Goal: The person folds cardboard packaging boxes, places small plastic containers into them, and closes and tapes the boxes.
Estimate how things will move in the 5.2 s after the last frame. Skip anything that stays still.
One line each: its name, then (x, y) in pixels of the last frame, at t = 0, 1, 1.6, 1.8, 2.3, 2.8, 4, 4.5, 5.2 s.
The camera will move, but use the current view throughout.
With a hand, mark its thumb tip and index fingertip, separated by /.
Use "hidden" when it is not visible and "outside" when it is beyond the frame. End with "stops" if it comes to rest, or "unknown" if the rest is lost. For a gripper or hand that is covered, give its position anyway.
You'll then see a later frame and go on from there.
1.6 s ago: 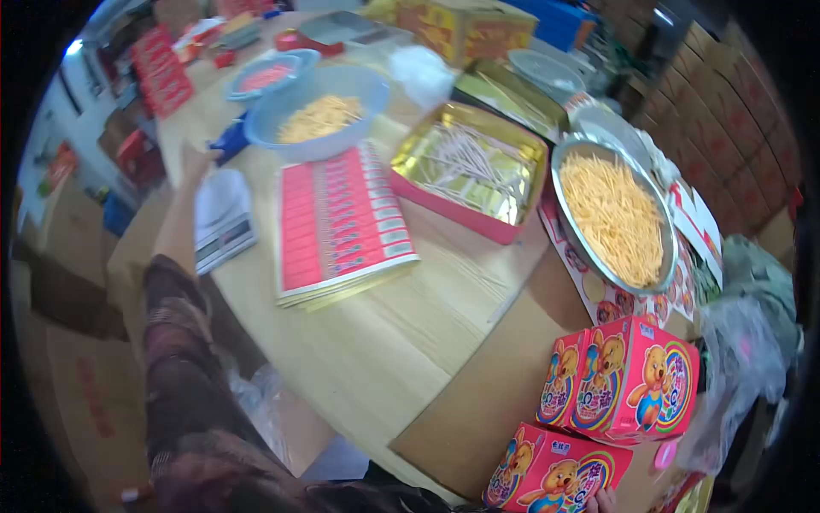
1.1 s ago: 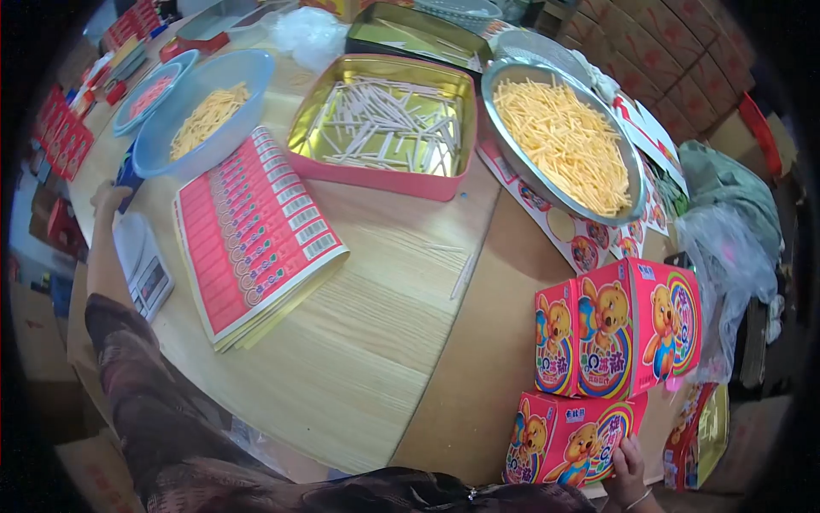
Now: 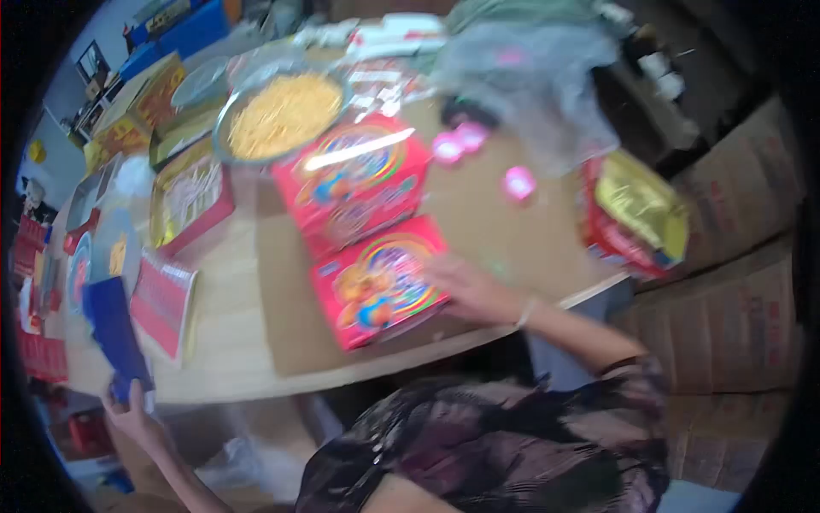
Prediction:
blue tape dispenser: (118, 336) (556, 226) stops
pink cartoon candy box: (381, 282) (381, 282) (393, 277) (396, 283) (409, 276) (415, 273) (418, 275) (416, 280) (411, 284)
left hand: (130, 382)/(115, 376) (523, 304)/(529, 260) (403, 326)/(379, 279) (395, 338)/(355, 308) (415, 286)/(388, 269) (423, 290)/(398, 271) (412, 292)/(394, 271) (406, 294)/(395, 270) (418, 301)/(408, 284)
right hand: (438, 307)/(421, 275) (586, 264)/(586, 247) (465, 295)/(460, 271) (473, 291)/(468, 262) (453, 231)/(446, 208) (584, 250)/(584, 246) (571, 261)/(567, 264) (485, 288)/(472, 282) (445, 289)/(451, 286)

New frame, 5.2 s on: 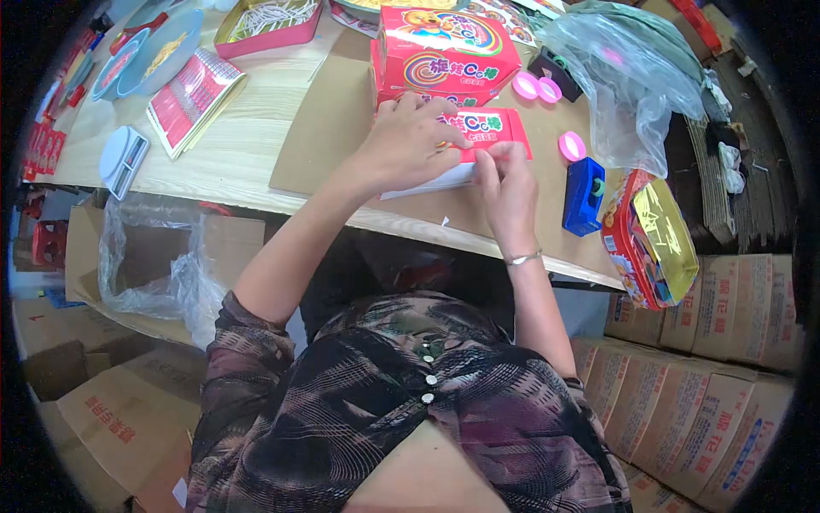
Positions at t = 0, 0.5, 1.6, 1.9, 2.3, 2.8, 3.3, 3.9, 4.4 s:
pink cartoon candy box: (451, 147) (452, 145) (239, 159) stops
pink cartoon candy box: (448, 53) (448, 53) (481, 103) (464, 151) (477, 153) (465, 148) (467, 156) (464, 153) (461, 149)
left hand: (455, 156)/(453, 139) (452, 158)/(455, 110) (423, 124)/(400, 106) (449, 149)/(424, 129) (475, 153)/(456, 128) (477, 148)/(453, 125) (487, 151)/(460, 127) (481, 149)/(455, 129) (472, 142)/(449, 124)
right hand: (482, 162)/(488, 162) (534, 146)/(525, 144) (557, 93)/(546, 78) (518, 131)/(513, 122) (597, 205)/(598, 200) (498, 169)/(530, 128) (503, 166)/(523, 125) (488, 176)/(533, 139) (489, 171)/(527, 131)

